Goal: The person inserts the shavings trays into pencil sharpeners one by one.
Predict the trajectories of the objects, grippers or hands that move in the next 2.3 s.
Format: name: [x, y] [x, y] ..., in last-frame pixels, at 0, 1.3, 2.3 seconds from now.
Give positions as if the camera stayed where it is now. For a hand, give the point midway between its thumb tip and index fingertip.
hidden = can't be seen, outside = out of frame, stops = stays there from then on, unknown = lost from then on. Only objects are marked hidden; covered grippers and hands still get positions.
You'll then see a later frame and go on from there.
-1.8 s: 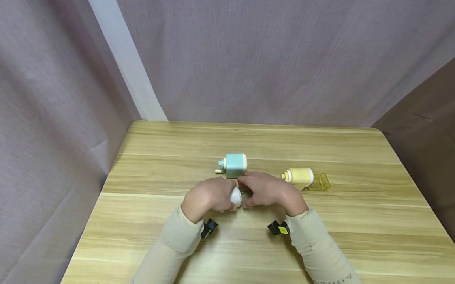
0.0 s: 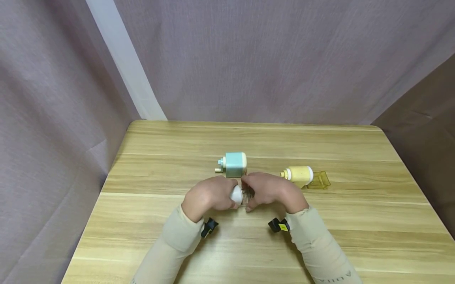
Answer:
right hand: [251, 199] [251, 201] [242, 200]

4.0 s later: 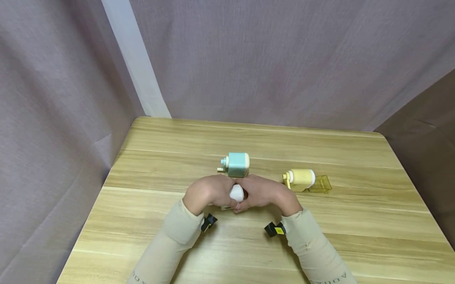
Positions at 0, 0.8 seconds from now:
left hand: [242, 201] [249, 194]

